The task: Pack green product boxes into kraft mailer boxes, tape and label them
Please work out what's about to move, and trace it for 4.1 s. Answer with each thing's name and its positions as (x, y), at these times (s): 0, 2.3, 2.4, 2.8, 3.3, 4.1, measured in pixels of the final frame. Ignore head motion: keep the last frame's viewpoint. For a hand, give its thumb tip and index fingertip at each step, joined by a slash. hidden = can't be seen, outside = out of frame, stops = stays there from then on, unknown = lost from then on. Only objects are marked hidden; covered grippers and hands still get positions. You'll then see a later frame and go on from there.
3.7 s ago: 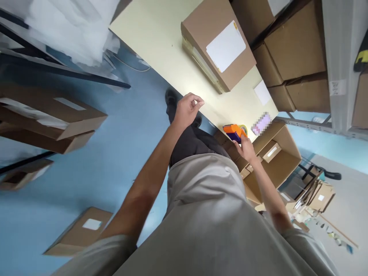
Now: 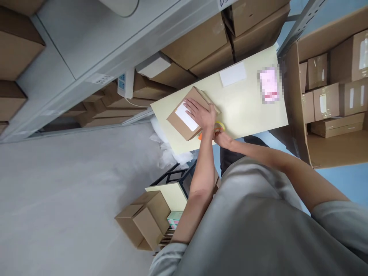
orange and blue tape dispenser: (214, 132) hidden hidden (232, 112) (235, 101) (239, 103)
left hand: (211, 102)/(191, 95) (215, 119)/(208, 109) (215, 119)/(209, 109) (216, 120)/(210, 110) (217, 121)/(210, 111) (218, 129)/(211, 117)

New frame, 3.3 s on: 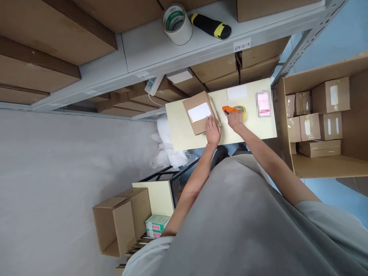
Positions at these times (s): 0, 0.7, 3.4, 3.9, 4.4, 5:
kraft mailer box: (201, 113) (203, 113) (185, 124) (185, 119) stops
orange and blue tape dispenser: (235, 112) (238, 114) (238, 114) (238, 114) (237, 113) (220, 102)
right hand: (227, 118)/(229, 117) (225, 136)/(224, 130) (208, 121)/(214, 122) (211, 130)/(212, 124) (235, 122)/(238, 116) (217, 109)/(222, 105)

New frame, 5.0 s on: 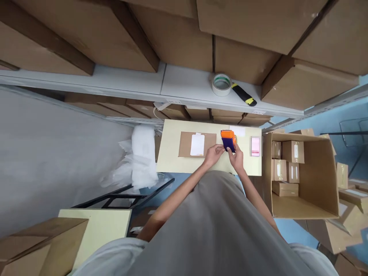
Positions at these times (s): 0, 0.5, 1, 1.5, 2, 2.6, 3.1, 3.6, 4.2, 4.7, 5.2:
kraft mailer box: (197, 145) (197, 145) (197, 145) (205, 145) (210, 146) stops
orange and blue tape dispenser: (229, 140) (183, 83) (187, 84) stops
white shipping label: (238, 131) (238, 131) (238, 131) (238, 131) (238, 131) (238, 131) (238, 130) (238, 130) (226, 128) (224, 129) (226, 125)
left hand: (226, 150)/(224, 148) (195, 107)/(190, 99) (181, 140)/(175, 135) (193, 152)/(192, 149) (209, 146)/(203, 136) (230, 134)/(228, 132) (229, 130)/(230, 131) (230, 130)/(228, 130) unknown
right hand: (228, 147)/(229, 143) (189, 94)/(189, 82) (203, 119)/(208, 106) (220, 153)/(221, 149) (233, 147)/(234, 145) (242, 136)/(242, 134) (243, 133)/(240, 135) (245, 132)/(242, 133) (232, 128)/(230, 133) stops

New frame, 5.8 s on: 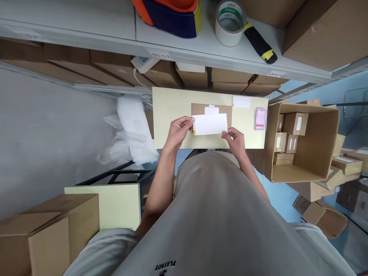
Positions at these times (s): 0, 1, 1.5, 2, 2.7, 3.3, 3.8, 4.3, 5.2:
white shipping label: (210, 124) (177, 140) (174, 140) (174, 143) (169, 140) (106, 142) (119, 134) (176, 131) (206, 146)
label backing paper: hidden hidden hidden hidden (182, 138) (163, 122) hidden hidden hidden
left hand: (197, 116)/(194, 123) (172, 149)/(181, 142) (168, 150)/(180, 145) (173, 156)/(181, 149) (155, 131)/(157, 134) (98, 145)/(105, 151) (111, 153)/(117, 152) (170, 146)/(171, 145) (194, 152)/(195, 153)
right hand: (220, 130)/(224, 137) (173, 149)/(180, 150) (169, 150)/(179, 148) (169, 154)/(175, 153) (187, 143)/(190, 145) (168, 129)/(171, 129) (130, 116)/(139, 120) (185, 122)/(192, 130) (209, 150)/(212, 152)

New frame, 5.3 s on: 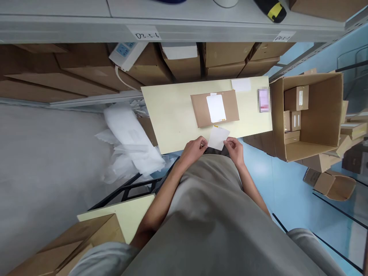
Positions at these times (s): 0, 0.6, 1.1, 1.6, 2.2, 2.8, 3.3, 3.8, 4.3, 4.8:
white shipping label: (218, 138) (212, 146) (220, 135) (220, 117) (220, 109) (216, 103) (216, 105) stops
left hand: (206, 146)/(207, 146) (210, 139)/(210, 136) (213, 134)/(211, 133) (214, 123)/(213, 128) (214, 116)/(211, 120) (208, 108)/(206, 110) (208, 110)/(207, 112) stops
right hand: (224, 140)/(225, 142) (223, 146)/(221, 148) (229, 137)/(229, 139) (228, 121)/(228, 125) (226, 112)/(229, 116) (217, 104)/(222, 106) (218, 106)/(224, 108) stops

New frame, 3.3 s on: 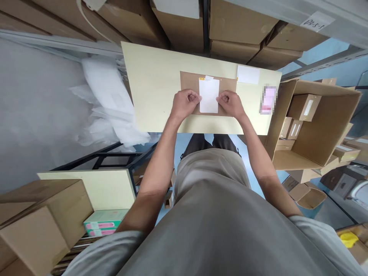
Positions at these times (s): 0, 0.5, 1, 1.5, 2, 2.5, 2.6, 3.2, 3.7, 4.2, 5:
left hand: (200, 98)/(198, 100) (200, 98)/(198, 100) (200, 99)/(198, 100) (199, 99)/(199, 101) (199, 99)/(199, 101) (199, 99)/(199, 101) (199, 99)/(200, 101) (208, 100)/(201, 101) (201, 91)/(200, 89) (209, 102)/(208, 85) (210, 101)/(209, 84)
right hand: (212, 97)/(219, 101) (211, 96)/(218, 101) (213, 98)/(218, 101) (214, 98)/(219, 102) (215, 97)/(219, 102) (214, 102)/(218, 103) (211, 109)/(218, 102) (213, 97)/(218, 100) (218, 92)/(217, 87) (210, 102)/(212, 86) (209, 102)/(216, 85)

